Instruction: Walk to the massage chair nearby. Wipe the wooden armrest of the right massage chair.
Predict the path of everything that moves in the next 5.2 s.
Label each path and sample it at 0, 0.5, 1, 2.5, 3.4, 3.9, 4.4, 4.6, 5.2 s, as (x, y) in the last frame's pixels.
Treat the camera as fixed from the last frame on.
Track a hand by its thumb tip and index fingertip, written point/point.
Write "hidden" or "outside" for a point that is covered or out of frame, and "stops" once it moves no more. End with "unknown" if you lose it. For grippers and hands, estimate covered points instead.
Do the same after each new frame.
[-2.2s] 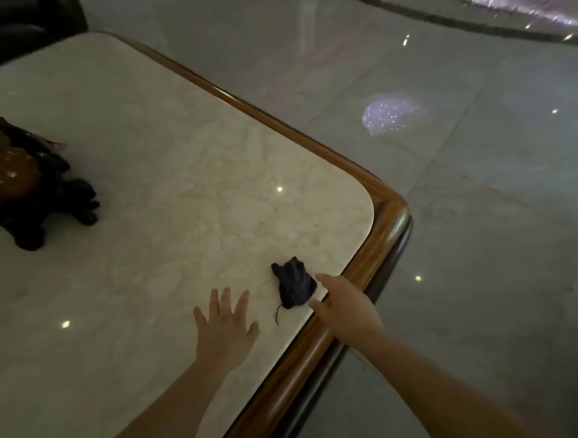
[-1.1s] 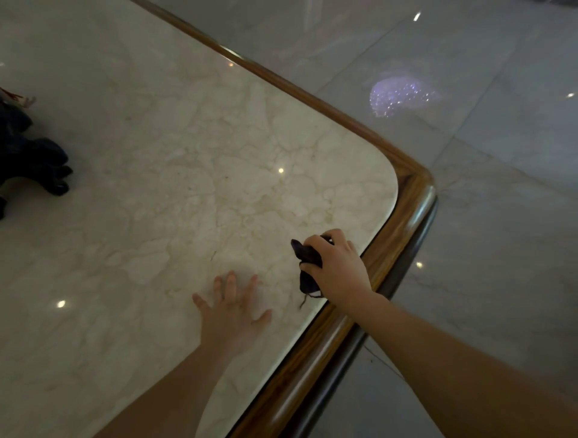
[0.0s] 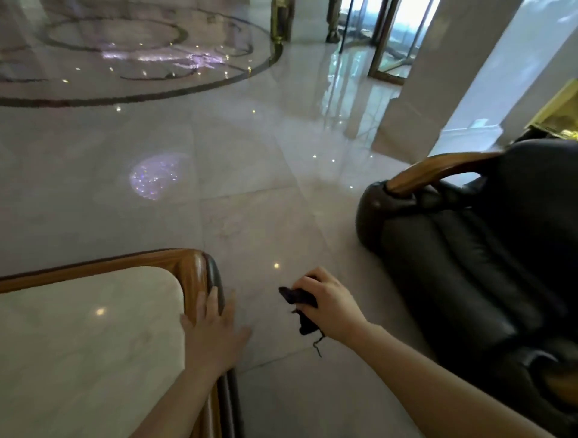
dark navy rag: (303, 305) (458, 347) outside outside outside outside outside outside outside
left hand: (250, 320)/(232, 286) (375, 322)/(365, 280) (511, 374)/(504, 325) outside outside outside outside outside outside
right hand: (298, 304)/(294, 292) (447, 338)/(446, 321) outside outside outside outside outside outside outside

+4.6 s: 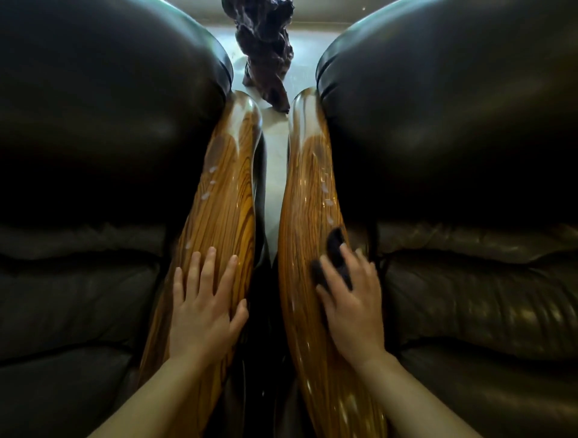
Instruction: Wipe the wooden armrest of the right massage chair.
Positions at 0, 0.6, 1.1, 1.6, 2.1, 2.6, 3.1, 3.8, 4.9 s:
dark navy rag: (332, 262) (330, 247) (318, 244) (312, 255) (304, 265) (315, 238) (314, 224) (312, 222) (306, 204)
left hand: (242, 302)/(230, 258) (240, 308)/(230, 264) (239, 307)/(230, 262) (238, 306)/(230, 262) (237, 306)/(230, 262) (239, 306)/(230, 264) (261, 252)/(249, 217) (255, 253)/(247, 221) (252, 247)/(239, 216)
right hand: (322, 289)/(326, 259) (314, 263)/(318, 240) (310, 256)/(329, 220) (308, 279)/(308, 253) (299, 282)/(301, 252) (314, 252)/(319, 226) (312, 235)/(322, 210) (309, 232)/(311, 208) (302, 215)/(310, 188)

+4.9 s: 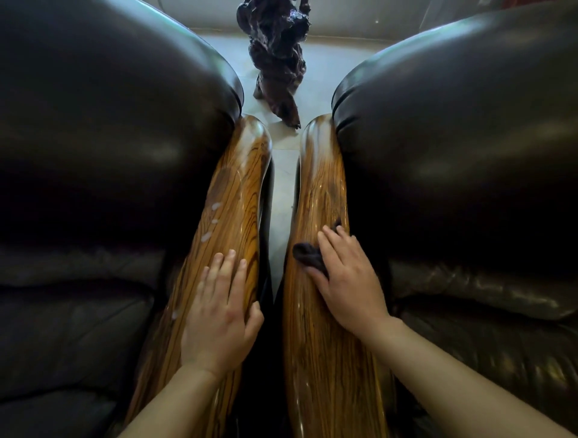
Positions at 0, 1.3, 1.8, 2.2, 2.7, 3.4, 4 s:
dark navy rag: (316, 253) (320, 199) (306, 159) (319, 186) (306, 165) (308, 262) (310, 318)
right hand: (311, 266)/(322, 233) (317, 201)/(333, 179) (301, 152)/(302, 148) (315, 160)/(325, 154) (303, 171)/(303, 163) (303, 281)/(296, 263) (309, 342)/(299, 316)

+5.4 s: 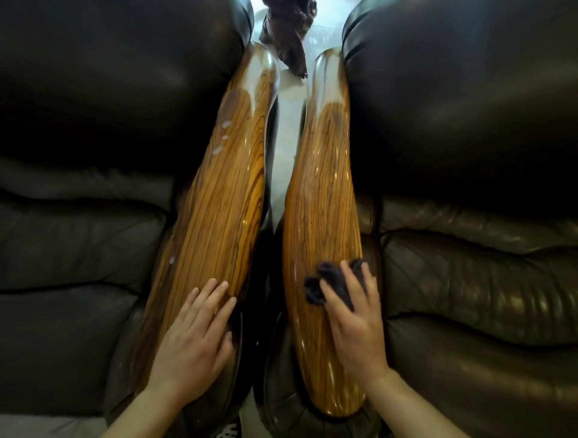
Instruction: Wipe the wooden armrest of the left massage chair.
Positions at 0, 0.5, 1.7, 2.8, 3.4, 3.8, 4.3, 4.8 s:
dark navy rag: (334, 284) (262, 191) (180, 209) (224, 185) (220, 137) (217, 134) (209, 149) (223, 134)
left hand: (228, 333)/(232, 298) (189, 362)/(195, 331) (192, 321)/(169, 284) (234, 243)/(219, 203) (226, 247)/(224, 211) (225, 247)/(223, 210) (226, 245)/(224, 213) (224, 200)/(223, 187)
right hand: (330, 302)/(322, 281) (256, 201)/(257, 198) (180, 228)/(178, 214) (225, 200)/(218, 185) (225, 149)/(222, 143) (222, 143)/(224, 140) (218, 159)/(217, 158) (226, 116)/(216, 113)

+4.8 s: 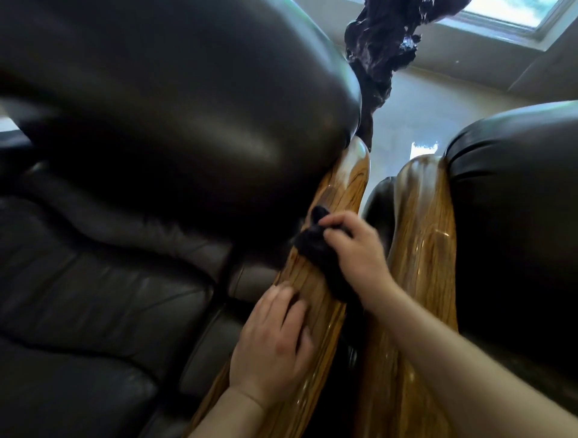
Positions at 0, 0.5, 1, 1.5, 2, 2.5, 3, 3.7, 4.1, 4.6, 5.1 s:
dark navy rag: (321, 248) (321, 211) (315, 218) (317, 210) (308, 268) (300, 275) (322, 237) (288, 250) (331, 230) (302, 347) (265, 316)
left hand: (304, 328)/(302, 305) (305, 329)/(305, 303) (306, 328)/(304, 305) (305, 329)/(302, 305) (306, 340)/(306, 309) (288, 415)/(290, 353) (287, 417)/(300, 365) (283, 416)/(299, 364) (282, 414)/(299, 364) (285, 419)/(293, 377) outside/(205, 434)
right hand: (327, 228)/(320, 225) (325, 223)/(322, 214) (311, 216)/(309, 206) (312, 222)/(308, 213) (307, 295)/(296, 277) (300, 300)/(291, 277) (313, 256)/(310, 237) (285, 274)/(275, 254) (316, 238)/(320, 217) (288, 372)/(284, 340) (252, 339)/(255, 308)

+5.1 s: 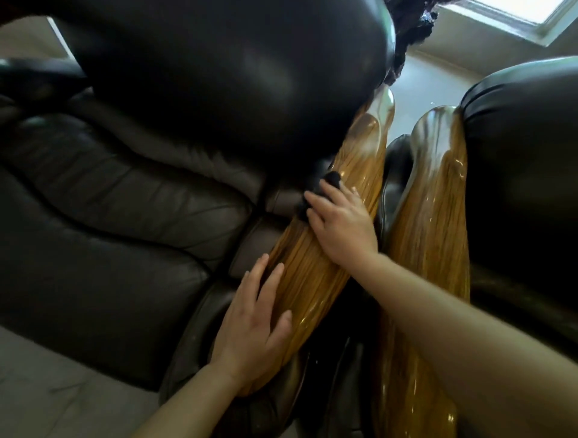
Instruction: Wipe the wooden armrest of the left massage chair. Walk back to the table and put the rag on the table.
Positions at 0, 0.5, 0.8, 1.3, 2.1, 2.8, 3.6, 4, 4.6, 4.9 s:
dark navy rag: (320, 194) (312, 202) (341, 147) (364, 130) (323, 220) (249, 305) outside hidden hidden hidden
left hand: (290, 311)/(280, 262) (306, 284)/(297, 244) (321, 262)/(315, 226) (318, 263)/(321, 233) (301, 302)/(301, 258) (230, 366)/(231, 322) outside unknown
right hand: (311, 208)/(309, 192) (305, 224)/(302, 204) (333, 155)/(333, 142) (365, 129)/(370, 122) (319, 235)/(322, 215) (248, 322)/(244, 307) outside unknown

